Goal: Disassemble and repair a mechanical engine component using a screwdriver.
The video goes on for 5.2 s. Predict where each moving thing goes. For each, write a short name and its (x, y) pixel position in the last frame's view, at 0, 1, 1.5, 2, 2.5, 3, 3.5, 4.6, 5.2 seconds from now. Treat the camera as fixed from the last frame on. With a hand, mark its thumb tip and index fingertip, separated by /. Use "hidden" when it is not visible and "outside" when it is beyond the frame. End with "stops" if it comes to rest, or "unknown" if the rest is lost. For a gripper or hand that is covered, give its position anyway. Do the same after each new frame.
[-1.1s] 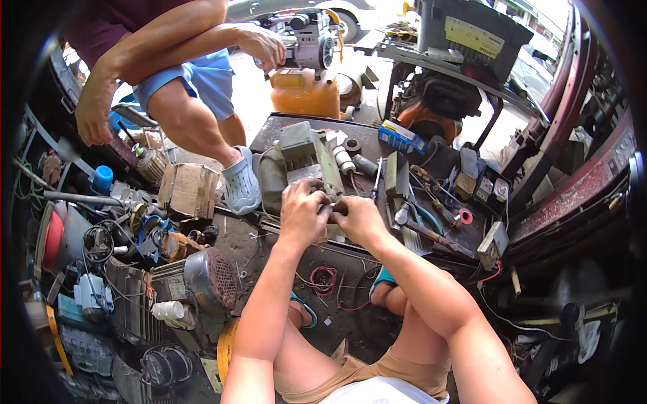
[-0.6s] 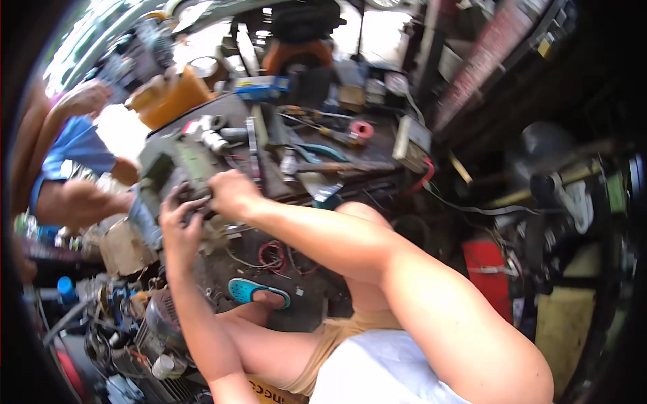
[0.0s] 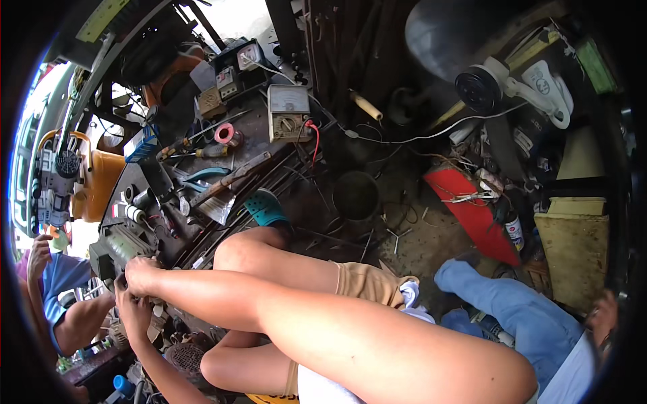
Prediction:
olive green motor cover: (157, 178) (157, 178) (157, 178) (155, 179) (153, 190) (141, 261) (167, 276) (121, 306) (129, 295)
left hand: (143, 293)/(132, 283) (202, 270)/(197, 258) (204, 265)/(196, 256) (160, 192)/(154, 193) (152, 208)/(152, 201) (137, 289)/(130, 262) (193, 295)/(142, 288) (125, 331)/(122, 304) (130, 324)/(131, 293)
right hand: (132, 288)/(132, 279) (173, 162)/(173, 163) (177, 173)/(177, 171) (179, 149)/(175, 155) (175, 172)/(172, 181) (179, 252)/(169, 269) (170, 263)/(161, 275) (178, 191)/(179, 197) (143, 170)/(144, 168)

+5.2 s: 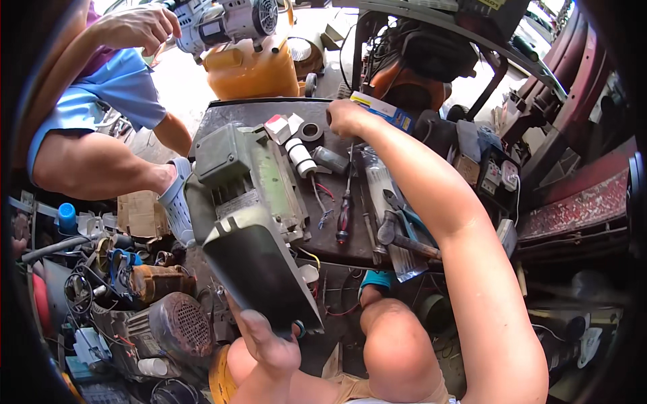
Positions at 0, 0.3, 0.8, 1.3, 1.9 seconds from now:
olive green motor cover: (261, 273) (270, 277) (277, 258) (356, 213) (236, 211)
left hand: (237, 318)/(246, 257) (245, 318)/(253, 261) (240, 281)/(282, 245) (331, 256)/(339, 237) (235, 277)/(241, 232)
right hand: (337, 128)/(335, 127) (312, 128)/(308, 125) (303, 134)/(306, 145) (359, 219)/(334, 223) (366, 180)/(369, 173)

